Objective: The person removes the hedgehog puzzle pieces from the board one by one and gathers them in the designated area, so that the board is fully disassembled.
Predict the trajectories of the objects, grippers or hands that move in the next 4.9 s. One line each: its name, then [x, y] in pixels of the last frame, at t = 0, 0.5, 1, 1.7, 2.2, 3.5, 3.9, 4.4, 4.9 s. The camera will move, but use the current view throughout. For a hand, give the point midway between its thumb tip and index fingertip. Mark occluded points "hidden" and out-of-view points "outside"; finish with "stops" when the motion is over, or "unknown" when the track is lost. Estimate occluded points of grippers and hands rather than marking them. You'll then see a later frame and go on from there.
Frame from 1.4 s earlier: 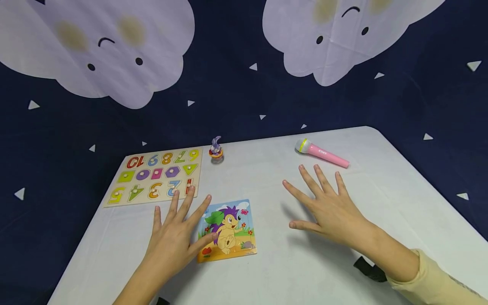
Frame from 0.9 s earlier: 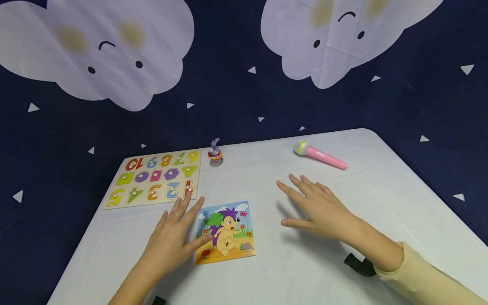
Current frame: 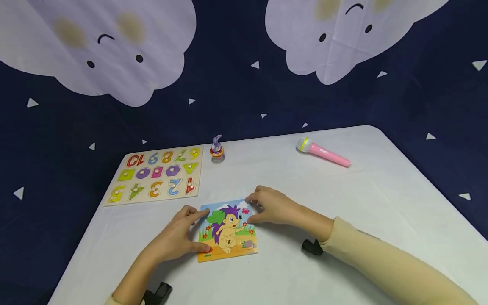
left hand: [211, 230] [211, 231] [211, 231] [211, 232] [212, 232] [227, 244] [229, 245] stops

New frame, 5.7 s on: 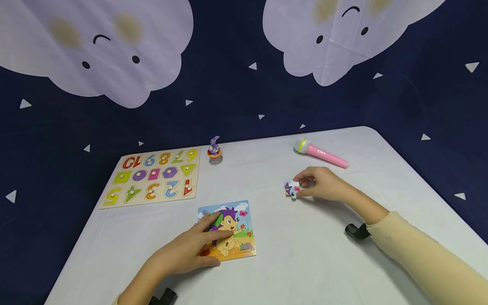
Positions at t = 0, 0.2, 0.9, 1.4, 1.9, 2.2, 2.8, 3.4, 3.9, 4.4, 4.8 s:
puzzle piece with pink butterfly: [294, 189] [307, 186] [324, 184] [326, 185] stops
right hand: [297, 189] [310, 185] [327, 184] [330, 184] stops

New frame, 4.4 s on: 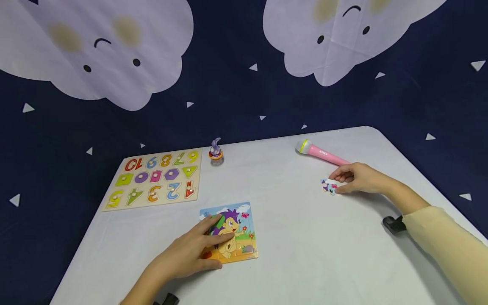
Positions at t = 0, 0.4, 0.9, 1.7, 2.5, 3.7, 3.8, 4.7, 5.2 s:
left hand: [231, 251] [227, 249] [215, 239] [216, 244] [216, 244] unknown
right hand: [333, 186] [334, 185] [293, 187] [237, 215] [233, 215] [231, 220] stops

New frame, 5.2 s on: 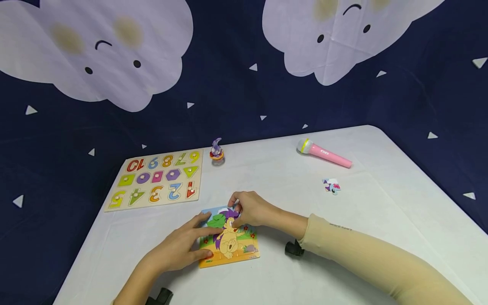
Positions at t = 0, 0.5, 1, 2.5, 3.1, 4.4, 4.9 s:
puzzle piece with purple hedgehog spikes: [228, 215] [228, 215] [228, 215] [265, 194] [283, 189] [296, 188] [295, 188]
right hand: [232, 219] [231, 220] [232, 219] [270, 195] [289, 190] [301, 191] [301, 191]

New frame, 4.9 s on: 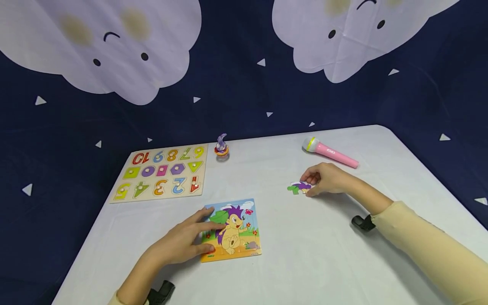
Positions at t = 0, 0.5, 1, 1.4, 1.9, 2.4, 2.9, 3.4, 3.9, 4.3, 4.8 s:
right hand: [306, 190] [305, 191] [305, 191] [305, 191] [289, 188] [250, 204] [226, 210] [218, 208] [218, 206] [217, 209] [218, 206]

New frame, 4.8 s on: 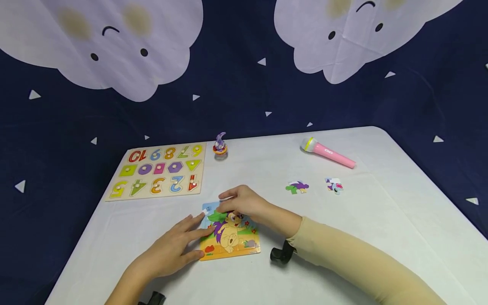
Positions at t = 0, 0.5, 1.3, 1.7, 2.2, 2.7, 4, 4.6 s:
puzzle piece with green tree and sky: [213, 213] [213, 213] [213, 213] [213, 213] [213, 213] [213, 212] [227, 202] [252, 187]
right hand: [217, 204] [217, 206] [221, 213] [223, 211] [220, 213] [218, 213] [231, 203] [257, 188]

